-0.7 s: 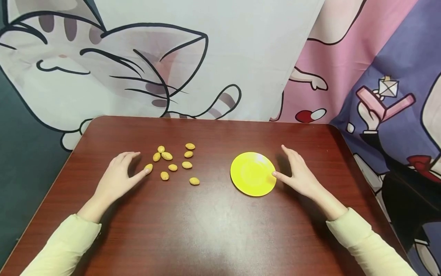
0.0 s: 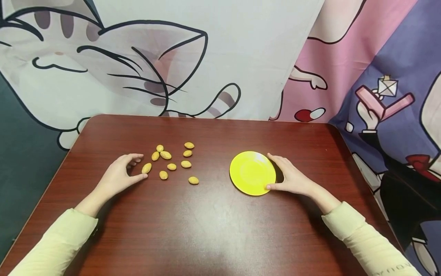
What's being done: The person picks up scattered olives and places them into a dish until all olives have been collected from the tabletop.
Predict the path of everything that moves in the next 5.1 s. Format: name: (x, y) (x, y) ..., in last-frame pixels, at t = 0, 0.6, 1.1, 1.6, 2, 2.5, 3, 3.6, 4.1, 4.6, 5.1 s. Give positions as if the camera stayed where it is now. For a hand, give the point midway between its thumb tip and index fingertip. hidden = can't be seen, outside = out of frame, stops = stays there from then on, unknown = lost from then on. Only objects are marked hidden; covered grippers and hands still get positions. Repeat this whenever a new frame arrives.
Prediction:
yellow olive: (147, 168) (147, 168) (146, 167) (153, 162) (168, 159) (189, 157) (212, 161) (240, 167) (253, 170) stops
left hand: (142, 167) (143, 167) (143, 168) (148, 164) (164, 160) (185, 159) (210, 162) (241, 169) (254, 172) stops

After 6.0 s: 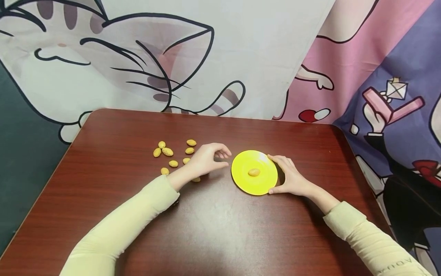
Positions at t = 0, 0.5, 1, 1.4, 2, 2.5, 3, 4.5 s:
yellow olive: (196, 179) (196, 179) (195, 178) (195, 178) (205, 172) (226, 166) (243, 165) (246, 169)
left hand: (228, 161) (206, 167) (199, 178) (195, 180) (206, 174) (228, 168) (245, 166) (233, 154)

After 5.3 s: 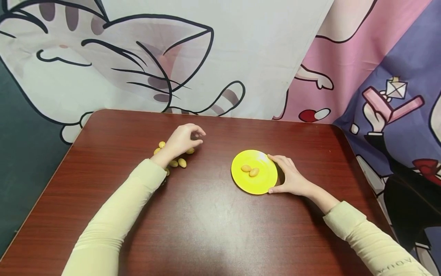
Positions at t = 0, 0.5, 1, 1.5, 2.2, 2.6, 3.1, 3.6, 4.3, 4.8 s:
yellow olive: (192, 143) (192, 143) (192, 143) (193, 142) (208, 144) (226, 149) (246, 156) (252, 162) stops
left hand: (202, 138) (193, 139) (191, 141) (192, 142) (208, 145) (227, 149) (247, 156) (254, 162) (255, 165) (245, 157)

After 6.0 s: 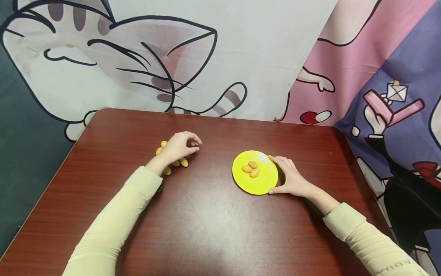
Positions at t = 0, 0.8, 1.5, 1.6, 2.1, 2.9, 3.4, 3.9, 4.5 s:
yellow olive: hidden (192, 150) (193, 150) (195, 149) (208, 152) (230, 159) (241, 165) (245, 171) (245, 175)
left hand: (198, 147) (190, 150) (193, 150) (194, 150) (207, 152) (230, 160) (241, 166) (246, 172) (246, 175)

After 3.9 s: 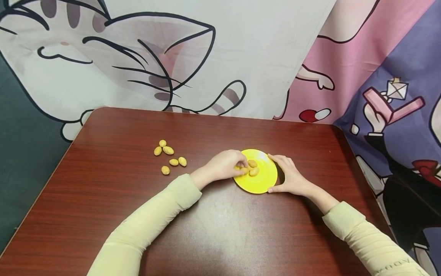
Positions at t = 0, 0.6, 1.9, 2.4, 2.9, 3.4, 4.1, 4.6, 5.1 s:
yellow olive: (183, 161) (183, 161) (183, 161) (182, 161) (182, 161) (183, 161) (191, 160) (212, 159) (230, 159)
left hand: (245, 171) (245, 174) (220, 163) (198, 158) (185, 160) (182, 162) (191, 161) (213, 162) (231, 161)

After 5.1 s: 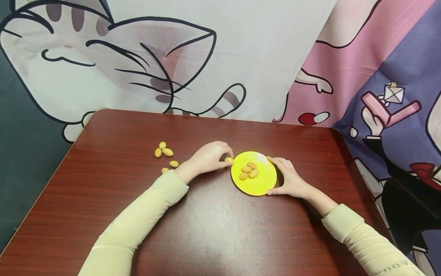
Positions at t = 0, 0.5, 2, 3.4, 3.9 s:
yellow olive: (229, 160) (241, 161) (243, 163) stops
left hand: (231, 162) (242, 161) (241, 161) (195, 161) (181, 161)

